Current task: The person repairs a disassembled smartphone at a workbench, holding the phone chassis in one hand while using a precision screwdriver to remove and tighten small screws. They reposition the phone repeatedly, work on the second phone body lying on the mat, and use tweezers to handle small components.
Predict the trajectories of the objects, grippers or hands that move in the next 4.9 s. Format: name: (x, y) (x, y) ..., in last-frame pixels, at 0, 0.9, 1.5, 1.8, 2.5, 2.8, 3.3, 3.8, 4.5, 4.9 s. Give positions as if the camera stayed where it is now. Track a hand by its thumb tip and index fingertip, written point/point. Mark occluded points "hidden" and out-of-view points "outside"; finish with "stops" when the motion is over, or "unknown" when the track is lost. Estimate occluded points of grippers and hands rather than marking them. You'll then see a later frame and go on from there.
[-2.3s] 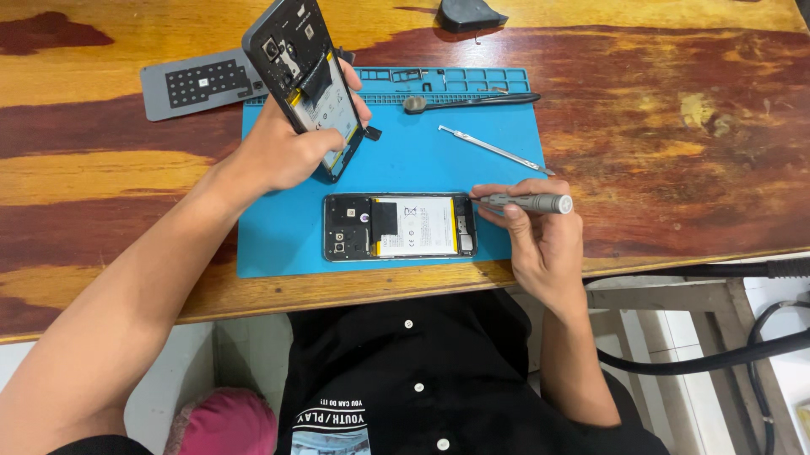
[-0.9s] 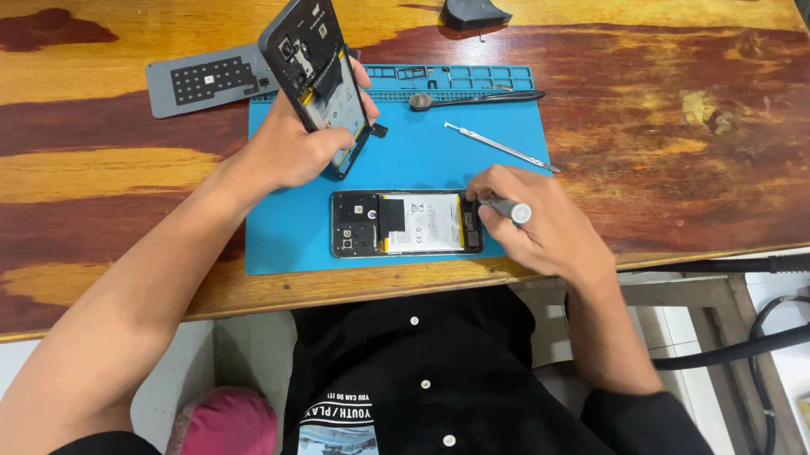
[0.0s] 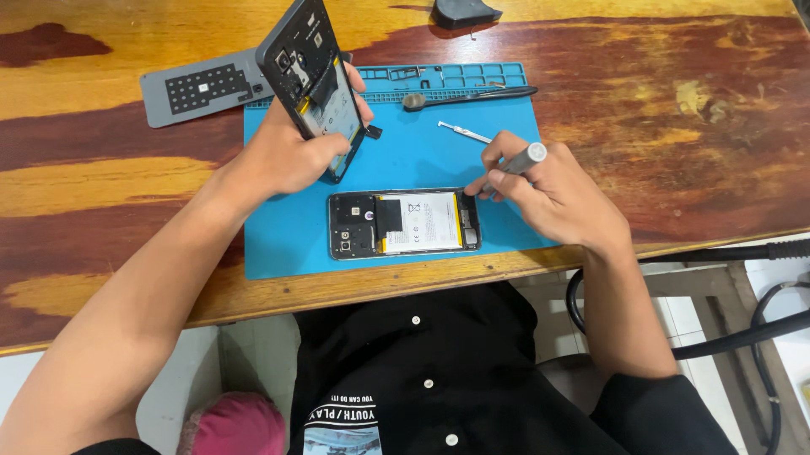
open black smartphone chassis with battery: (315, 88) (308, 89) (305, 89) (304, 89) (308, 89) (308, 88) (335, 115) (359, 135) (352, 136) (347, 135)
silver precision screwdriver: (515, 166) (538, 167) (526, 170) (523, 169) (489, 172) (488, 171) (491, 168) (516, 171) (483, 190) (472, 195)
left hand: (339, 142)/(357, 90) (333, 142)/(353, 87) (332, 142)/(352, 89) (331, 142)/(351, 89) (335, 142)/(354, 90) (334, 143)/(354, 89) (361, 167)/(393, 114) (387, 168)/(413, 118) (374, 167)/(403, 121) (368, 169)/(399, 122)
right hand: (497, 171)/(495, 177) (507, 174)/(519, 148) (499, 176)/(560, 143) (495, 177)/(555, 141) (492, 186)/(493, 138) (479, 187)/(482, 140) (477, 178)/(488, 136) (494, 175)/(560, 148) (465, 194)/(517, 176) (447, 195)/(506, 181)

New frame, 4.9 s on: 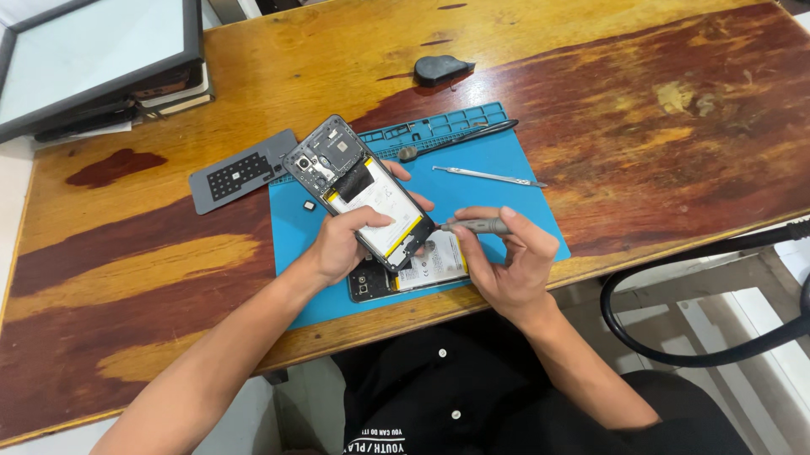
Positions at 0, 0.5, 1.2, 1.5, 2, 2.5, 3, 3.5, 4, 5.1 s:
silver precision screwdriver: (478, 226) (456, 227) (464, 218) (470, 220) (485, 212) (484, 217) (474, 219) (477, 219) (477, 214) (481, 221)
right hand: (458, 230)/(504, 209) (458, 243)/(474, 220) (480, 225)/(484, 196) (457, 232)/(491, 191) (485, 218)/(522, 173) (473, 229)/(509, 183) (463, 232)/(502, 201) (464, 225)/(508, 201) (466, 225)/(509, 194) (470, 207)/(488, 205)

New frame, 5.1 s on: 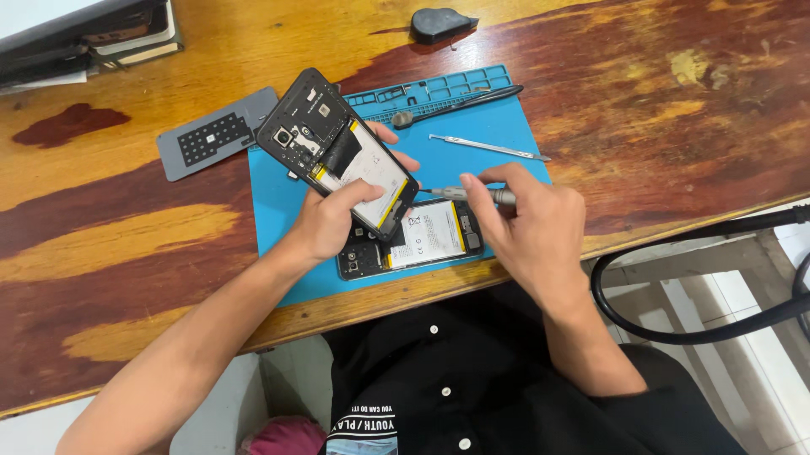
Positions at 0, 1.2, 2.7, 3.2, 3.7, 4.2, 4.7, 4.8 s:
silver precision screwdriver: (476, 195) (503, 183) (558, 244) stops
right hand: (465, 179)/(484, 177) (502, 194)/(510, 175) (556, 244)/(558, 236) stops

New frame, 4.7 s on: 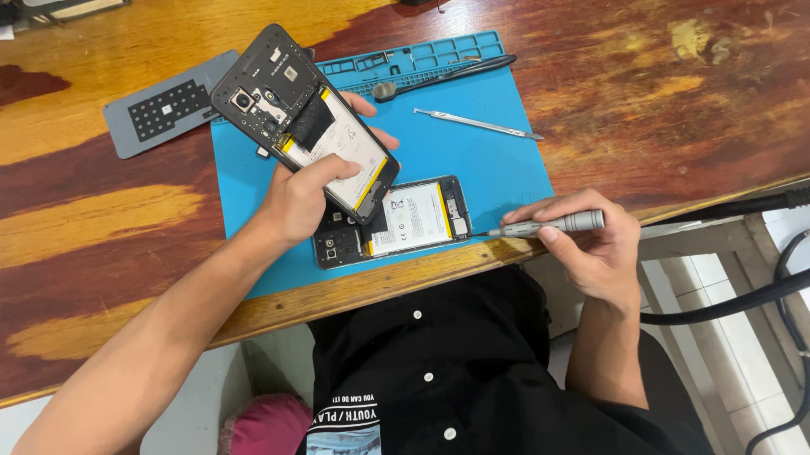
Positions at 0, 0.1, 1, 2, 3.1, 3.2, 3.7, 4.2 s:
open black smartphone chassis with battery: (306, 123) (307, 123) (307, 123) (302, 122) (330, 143) stops
silver precision screwdriver: (544, 225) (546, 225) (547, 226) (535, 276) (614, 213) (538, 230) (498, 247) (476, 238)
left hand: (349, 165)/(366, 109) (349, 166)/(366, 108) (349, 166)/(366, 109) (344, 166)/(363, 108) (362, 190)/(397, 136) stops
right hand: (539, 229)/(543, 219) (542, 227)/(544, 218) (540, 224)/(545, 219) (529, 283)/(539, 268) (574, 199)/(578, 194) (506, 238)/(509, 229) (505, 257)/(482, 235) (506, 234)/(466, 222)

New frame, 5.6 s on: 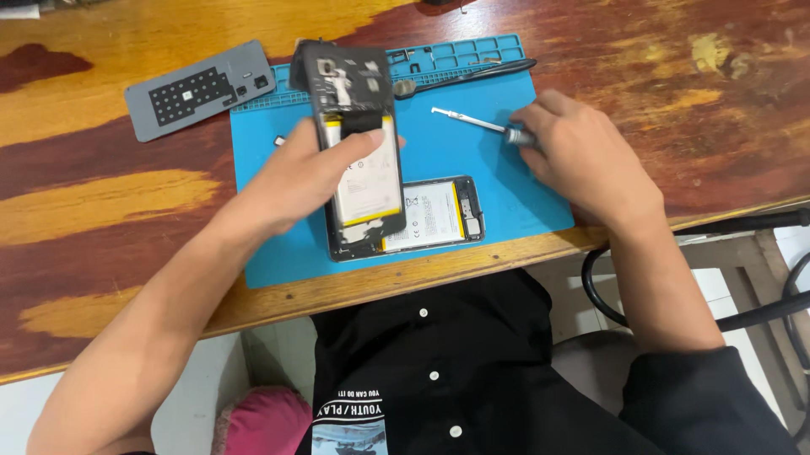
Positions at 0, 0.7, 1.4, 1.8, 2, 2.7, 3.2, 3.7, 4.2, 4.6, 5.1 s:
open black smartphone chassis with battery: (357, 143) (340, 156) (352, 165) stops
silver precision screwdriver: (519, 136) (544, 171) (550, 222) (542, 181) (530, 177) (514, 176) (547, 231) (554, 249) (568, 241) (555, 271) (555, 271)
thin metal pry tool: (481, 123) (539, 144) (554, 192) (528, 160) (515, 156) (514, 158) (566, 214) (562, 239) (564, 232) (548, 260) (546, 258)
left hand: (373, 139)/(387, 134) (350, 148)/(312, 132) (459, 263)/(463, 208) (461, 252)/(470, 231) (449, 250)/(470, 232) (442, 254)/(462, 240) (442, 253)/(464, 238) (450, 252)/(464, 237) (458, 257)/(464, 241) (453, 253)/(462, 236) (456, 251)/(462, 232)
right hand: (526, 149)/(519, 120) (503, 192)/(504, 178) (512, 217)/(522, 209) (507, 199)/(506, 186) (497, 194)/(492, 175) (498, 191)/(492, 188) (518, 217)/(532, 229) (517, 228)/(537, 247) (530, 223)/(512, 243) (528, 248)/(496, 256) (530, 247)/(494, 255)

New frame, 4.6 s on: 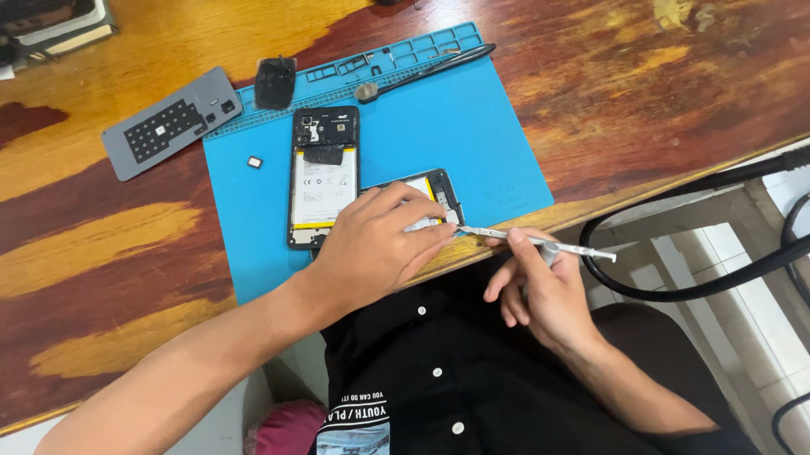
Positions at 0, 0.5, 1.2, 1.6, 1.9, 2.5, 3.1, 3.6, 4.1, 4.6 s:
silver precision screwdriver: (551, 253) (551, 252) (556, 251) (567, 235) (572, 224) (538, 161) (555, 193) (549, 247) (561, 223) (573, 225)
thin metal pry tool: (537, 243) (534, 241) (556, 240) (566, 222) (568, 212) (526, 151) (547, 183) (557, 237) (553, 213) (571, 210)
left hand: (443, 248)/(450, 231) (446, 246)/(449, 227) (462, 243)/(468, 211) (468, 242)/(471, 209) (468, 242)/(473, 209) (466, 241)/(473, 207) (464, 239)/(468, 207) (464, 241)/(468, 206) (465, 240)/(468, 206) (469, 245)/(477, 202)
right hand: (520, 233)/(491, 245) (522, 232)/(488, 244) (514, 234)/(511, 234) (520, 223)/(516, 221) (523, 217)/(515, 218) (499, 171)/(504, 202) (518, 187)/(514, 219) (517, 218)/(504, 233) (527, 201)/(510, 226) (528, 204)/(513, 206)

